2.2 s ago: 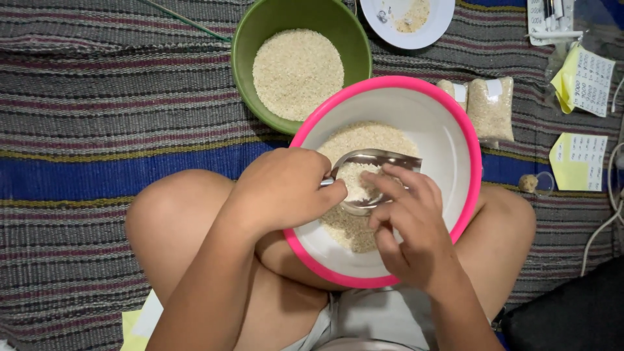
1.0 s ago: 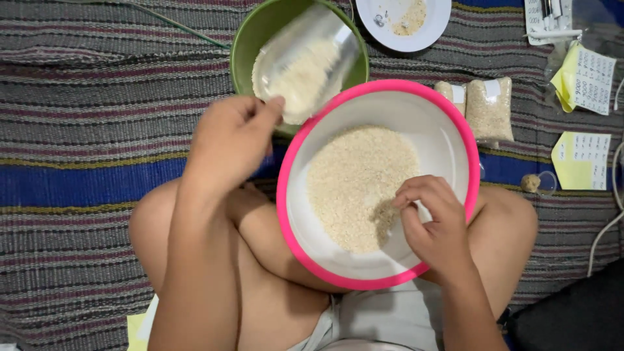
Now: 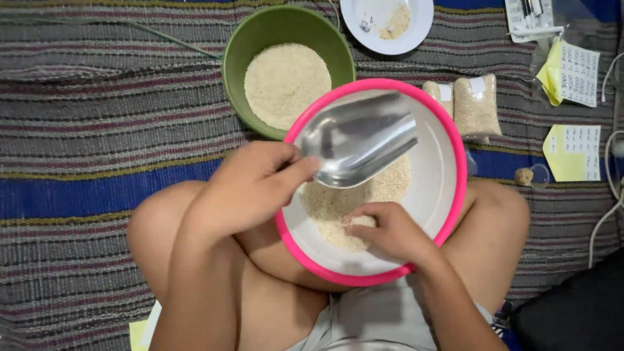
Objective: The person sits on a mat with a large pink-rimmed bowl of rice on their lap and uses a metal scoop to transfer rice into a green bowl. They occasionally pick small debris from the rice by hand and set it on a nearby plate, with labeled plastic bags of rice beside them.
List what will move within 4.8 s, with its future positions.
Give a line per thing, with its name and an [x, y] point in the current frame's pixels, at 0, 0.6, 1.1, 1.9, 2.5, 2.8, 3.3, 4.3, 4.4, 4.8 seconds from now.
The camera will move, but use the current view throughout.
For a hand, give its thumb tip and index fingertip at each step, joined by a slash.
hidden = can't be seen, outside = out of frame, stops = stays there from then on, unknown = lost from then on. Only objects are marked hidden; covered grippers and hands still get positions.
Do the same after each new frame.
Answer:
metal scoop: [351, 141] [360, 188] [359, 190] [360, 185] [363, 179] [362, 176] [363, 180] [365, 181] [361, 170] [309, 68]
left hand: [312, 164]/[299, 189] [328, 192]/[310, 210] [326, 196]/[305, 215] [322, 192]/[307, 201] [321, 190]/[308, 197] [325, 192]/[308, 199] [324, 194]/[309, 200] [321, 191]/[309, 197] [320, 180]/[308, 183] [286, 109]/[284, 133]
right hand: [355, 234]/[352, 224] [388, 210]/[384, 194] [400, 191]/[395, 182] [418, 203]/[414, 191] [362, 229]/[365, 200] [338, 232]/[341, 194] [344, 227]/[347, 209] [406, 214]/[406, 203] [422, 208]/[419, 211] [409, 212]/[411, 231]

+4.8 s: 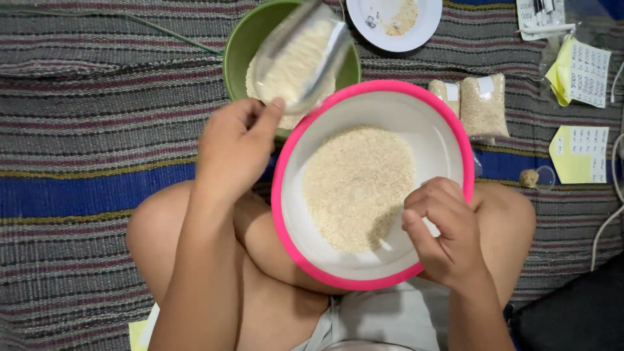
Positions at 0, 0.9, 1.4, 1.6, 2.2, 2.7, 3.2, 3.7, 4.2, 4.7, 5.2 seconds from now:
metal scoop: [298, 62] [328, 86] [356, 150] [348, 153] [351, 186] [349, 187] [349, 181] [348, 173] [347, 172] [348, 170] [321, 88]
left hand: [276, 106]/[275, 130] [296, 128]/[281, 160] [324, 166]/[304, 174] [315, 167]/[297, 178] [318, 191]/[296, 204] [316, 194]/[292, 208] [311, 191]/[296, 196] [310, 185]/[292, 186] [311, 185]/[295, 188] [308, 184]/[294, 184] [286, 124]/[285, 148]
right hand: [404, 209]/[406, 228] [383, 206]/[391, 217] [328, 218]/[332, 209] [349, 230]/[341, 221] [380, 198]/[376, 182] [394, 184]/[386, 172] [414, 187]/[407, 173] [373, 228]/[366, 220] [365, 224]/[364, 220] [400, 216]/[401, 216] [386, 213]/[380, 202]

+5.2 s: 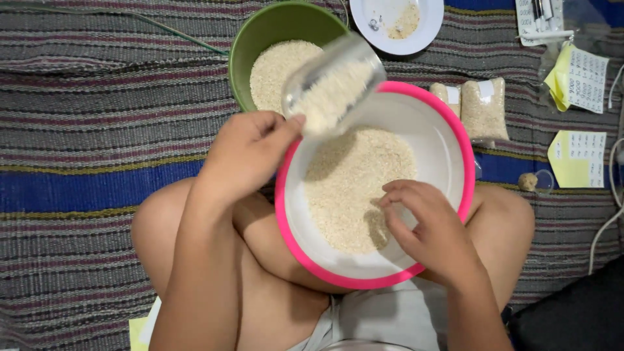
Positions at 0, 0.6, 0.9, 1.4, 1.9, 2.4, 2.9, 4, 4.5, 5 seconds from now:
metal scoop: [330, 90] [262, 29] [341, 92] [365, 186] [366, 193] [365, 187] [357, 166] [356, 154] [257, 32] [308, 68]
left hand: [295, 125]/[292, 148] [267, 76]/[252, 85] [301, 130]/[289, 158] [332, 195]/[312, 202] [334, 200]/[315, 207] [330, 196]/[313, 202] [319, 176]/[302, 182] [314, 167]/[301, 171] [252, 77]/[241, 77] [280, 114]/[272, 142]
right hand: [390, 215]/[384, 204] [344, 234]/[340, 214] [359, 237]/[355, 223] [402, 223]/[394, 210] [406, 200]/[394, 185] [420, 196]/[413, 180] [394, 233]/[384, 217] [404, 214]/[425, 215] [338, 247]/[346, 201] [351, 241]/[345, 227]

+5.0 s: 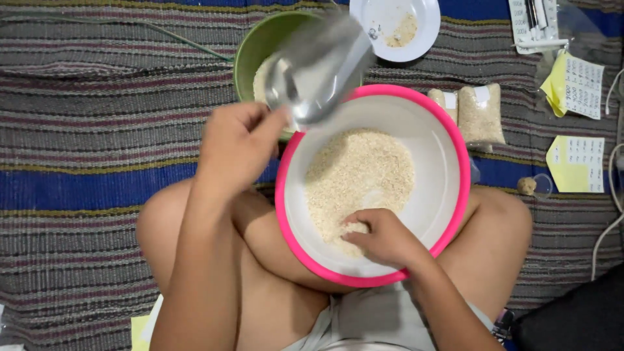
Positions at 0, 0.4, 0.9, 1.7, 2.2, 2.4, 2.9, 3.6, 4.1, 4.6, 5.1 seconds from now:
metal scoop: [314, 72] [357, 183] [360, 197] [356, 177] [358, 169] [355, 175] [359, 175] [294, 55] [291, 54] [323, 77] [361, 173]
left hand: [286, 116]/[278, 143] [324, 187]/[308, 195] [326, 197]/[308, 212] [317, 183]/[303, 190] [321, 185]/[306, 190] [320, 185]/[305, 190] [321, 186]/[308, 191] [276, 91]/[273, 106] [271, 90]/[274, 114] [288, 116]/[290, 139] [330, 177]/[317, 190]
right hand: [353, 241]/[347, 228] [386, 234]/[382, 217] [386, 201]/[381, 188] [399, 242]/[391, 217] [334, 254]/[344, 219] [348, 243]/[369, 218] [342, 256]/[358, 234] [349, 243]/[358, 202] [341, 244]/[344, 214] [358, 231]/[356, 214] [364, 196]/[358, 183]

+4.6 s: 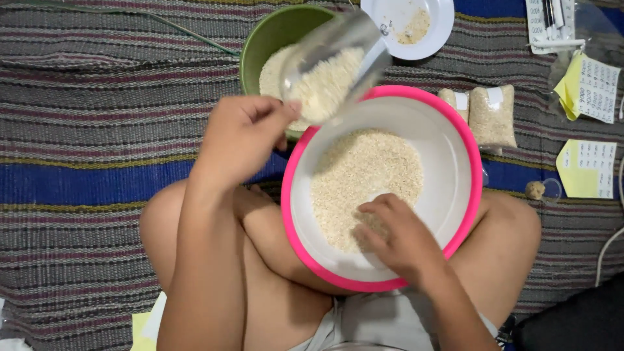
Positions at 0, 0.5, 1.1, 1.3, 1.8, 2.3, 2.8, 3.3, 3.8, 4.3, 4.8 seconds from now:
metal scoop: [331, 70] [368, 173] [365, 171] [365, 173] [365, 179] [364, 176] [363, 179] [363, 175] [360, 176] [317, 74] [269, 27]
left hand: [293, 111]/[295, 136] [336, 176]/[321, 189] [336, 180]/[320, 192] [335, 181]/[318, 193] [334, 179]/[318, 193] [334, 181]/[319, 192] [333, 179]/[317, 193] [334, 181]/[319, 191] [331, 177]/[316, 191] [292, 106]/[288, 125] [273, 69]/[256, 69]
right hand: [362, 231]/[360, 213] [371, 197]/[365, 183] [350, 190]/[348, 181] [347, 192]/[347, 185] [385, 188]/[383, 181] [350, 195]/[349, 187] [379, 189]/[375, 182] [350, 196]/[351, 186] [367, 189]/[366, 178] [386, 211]/[387, 195] [334, 239]/[344, 208]

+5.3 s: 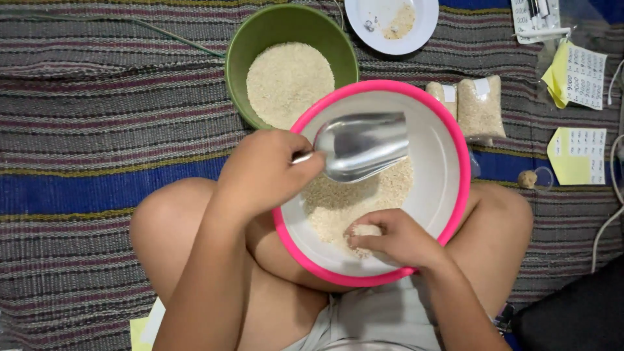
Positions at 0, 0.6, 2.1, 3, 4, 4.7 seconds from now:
metal scoop: [356, 146] [361, 196] [367, 182] [361, 180] [284, 54] [341, 74]
left hand: [318, 158]/[307, 166] [328, 197]/[309, 199] [323, 194]/[306, 196] [320, 187]/[308, 188] [277, 101]/[261, 96] [302, 119]/[293, 137]
right hand: [358, 247]/[351, 234] [392, 206]/[379, 187] [347, 248]/[347, 235] [361, 240]/[379, 234] [364, 233]/[369, 196] [339, 242]/[331, 230]

